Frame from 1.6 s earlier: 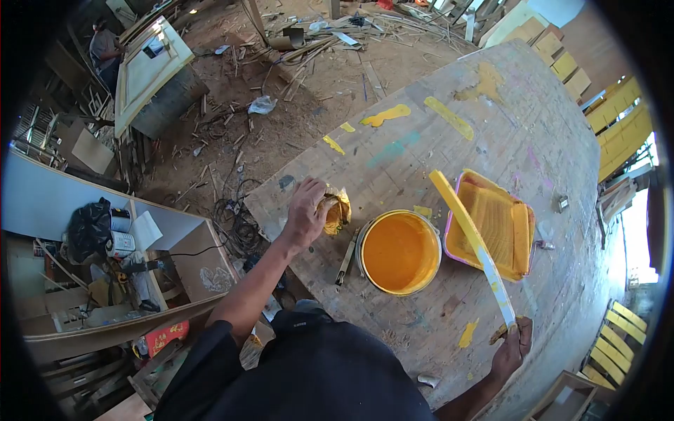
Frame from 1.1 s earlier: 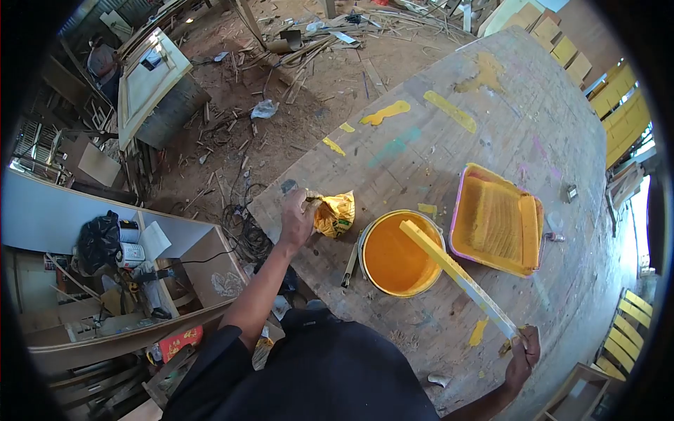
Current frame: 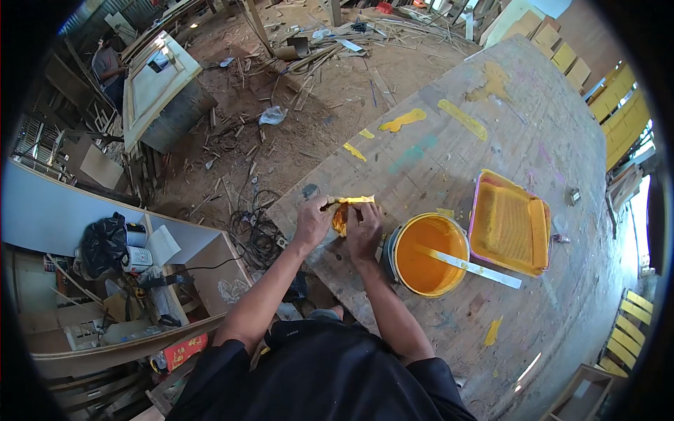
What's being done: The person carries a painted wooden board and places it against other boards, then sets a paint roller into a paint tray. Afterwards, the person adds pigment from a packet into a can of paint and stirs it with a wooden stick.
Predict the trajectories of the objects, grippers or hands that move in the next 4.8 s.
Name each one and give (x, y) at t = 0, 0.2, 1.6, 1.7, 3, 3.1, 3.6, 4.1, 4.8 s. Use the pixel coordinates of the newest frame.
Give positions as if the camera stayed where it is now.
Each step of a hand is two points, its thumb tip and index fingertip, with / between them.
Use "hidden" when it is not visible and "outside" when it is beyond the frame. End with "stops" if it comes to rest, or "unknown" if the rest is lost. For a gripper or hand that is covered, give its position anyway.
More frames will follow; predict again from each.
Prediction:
left hand: (336, 206)/(337, 203) (342, 209)/(343, 207) (346, 212)/(339, 209) (345, 210)/(339, 207) (353, 210)/(355, 209) (354, 210)/(356, 209) (356, 213)/(354, 213) (356, 202)/(355, 202) (342, 221)/(341, 209)
right hand: (352, 207)/(354, 208) (352, 204)/(354, 204) (348, 215)/(352, 211) (348, 215)/(351, 211) (349, 217)/(351, 214) (349, 215)/(352, 213) (349, 215)/(354, 215) (350, 236)/(359, 218) (467, 264)/(471, 256)

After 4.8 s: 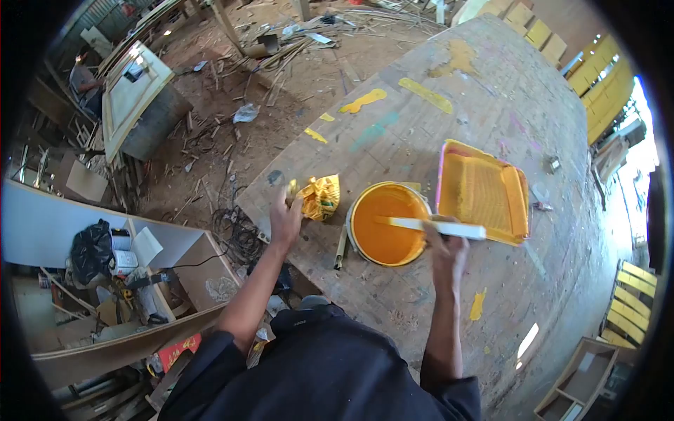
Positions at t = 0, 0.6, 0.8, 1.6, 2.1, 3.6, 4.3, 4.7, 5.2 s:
wooden stirring stick with yellow paint: (430, 225) (406, 245) (429, 235) (419, 230) (416, 234) (427, 217) (406, 219) (394, 220) (421, 209)
left hand: (301, 199)/(299, 188) (334, 243)/(338, 235) (324, 244)/(323, 233) (366, 270)/(348, 239) (366, 267)/(348, 238) (353, 255)/(343, 234) (362, 218)/(347, 201) stops
right hand: (427, 229)/(431, 221) (397, 248)/(406, 247) (412, 235)/(421, 235) (421, 234)/(427, 232) (419, 243)/(427, 239) (418, 227)/(423, 223) (402, 237)/(415, 236) (389, 236)/(399, 233) (411, 217)/(420, 223)

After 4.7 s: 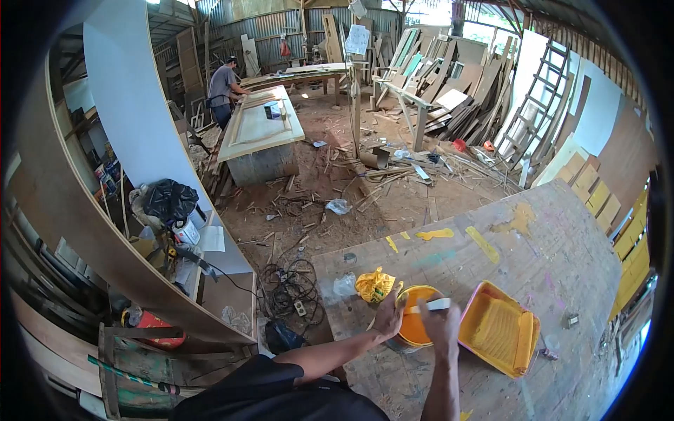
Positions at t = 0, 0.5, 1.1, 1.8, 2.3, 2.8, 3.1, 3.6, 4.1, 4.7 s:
wooden stirring stick with yellow paint: (425, 307) (447, 306) (431, 313) (452, 308) (436, 314) (433, 306) (434, 314) (432, 303) (449, 302) (431, 306)
left hand: (406, 296)/(400, 285) (404, 296)/(400, 289) (405, 295)/(407, 297) (404, 296)/(403, 290) stops
right hand: (421, 308)/(427, 310) (439, 301)/(443, 309) (426, 316)/(432, 320) (440, 306)/(447, 314) (429, 313)/(435, 317) (430, 304)/(436, 308) (429, 313)/(434, 319) (426, 302)/(431, 308) (440, 299)/(446, 301) (426, 308)/(430, 312)

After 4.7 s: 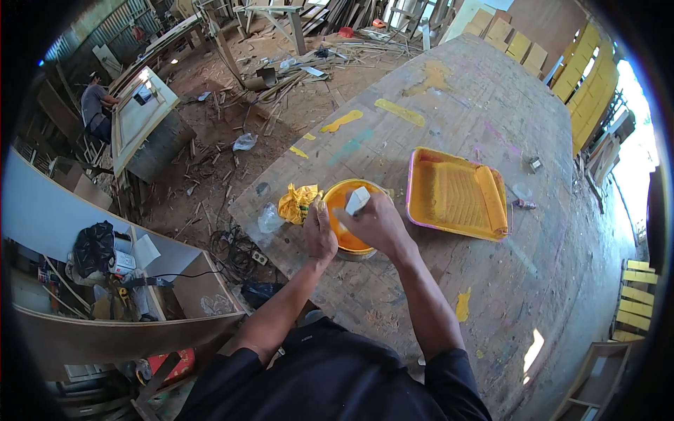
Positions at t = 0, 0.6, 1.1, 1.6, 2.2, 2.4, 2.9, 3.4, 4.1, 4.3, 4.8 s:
wooden stirring stick with yellow paint: (354, 205) (380, 190) (364, 224) (381, 197) (387, 203) (356, 200) (364, 189) (373, 184) (349, 202) (380, 188) (374, 195)
right hand: (348, 210)/(357, 213) (368, 192)/(379, 194) (351, 226)/(365, 226) (369, 203)/(378, 202) (374, 205)/(382, 208) (348, 206)/(360, 207) (356, 193)/(364, 197) (361, 189)/(370, 192) (338, 205)/(351, 206) (364, 191)/(375, 197) (361, 198)/(374, 202)

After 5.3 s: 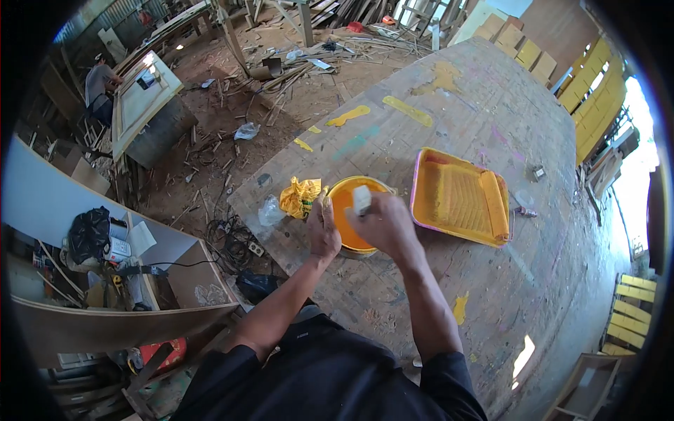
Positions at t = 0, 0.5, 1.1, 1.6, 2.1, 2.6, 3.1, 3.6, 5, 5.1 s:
wooden stirring stick with yellow paint: (361, 203) (359, 197) (382, 188) (384, 195) (376, 203) (362, 205) (388, 219) (382, 226) (482, 238) (483, 240)
right hand: (353, 207)/(364, 209) (352, 205)/(362, 207) (365, 193)/(377, 195) (372, 197)/(380, 202) (365, 204)/(376, 208) (354, 207)/(366, 211) (378, 212)/(390, 219) (370, 221)/(384, 224) (501, 246)/(513, 250) (503, 251)/(514, 254)

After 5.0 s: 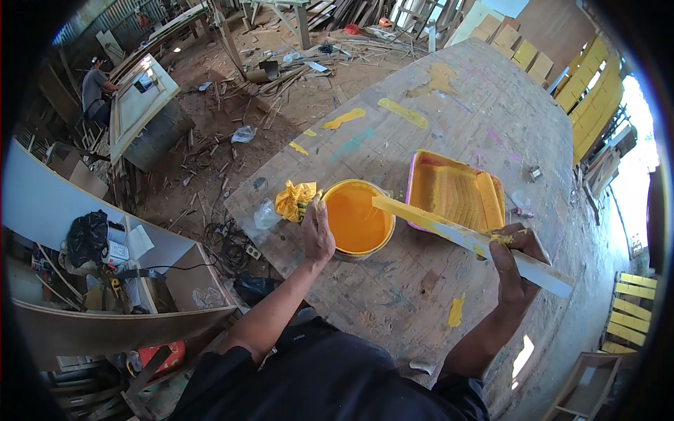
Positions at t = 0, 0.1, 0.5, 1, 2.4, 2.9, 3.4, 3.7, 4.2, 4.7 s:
wooden stirring stick with yellow paint: (474, 241) (475, 243) (441, 254) (435, 249) (431, 255) (396, 130) (331, 144) (322, 143) (333, 146) (333, 146)
round can of yellow-orange paint: (357, 218) (357, 218) (357, 218) (357, 218) (357, 218) (357, 218) (357, 218) (357, 218) (353, 202) (382, 211)
left hand: (322, 204)/(321, 194) (322, 204)/(321, 194) (322, 205)/(321, 194) (321, 206)/(320, 196) (322, 204)/(322, 195) (316, 199)/(320, 205) (316, 209)/(321, 200) (317, 212)/(323, 202) (328, 202)/(326, 182) (393, 216)/(389, 218)
right hand: (494, 249)/(505, 253) (495, 254)/(507, 257) (451, 260)/(457, 262) (449, 254)/(451, 256) (461, 263)/(460, 264) (442, 153)/(428, 152) (353, 135)/(344, 144) (343, 140)/(337, 144) (399, 229)/(407, 220) (377, 270)/(366, 268)

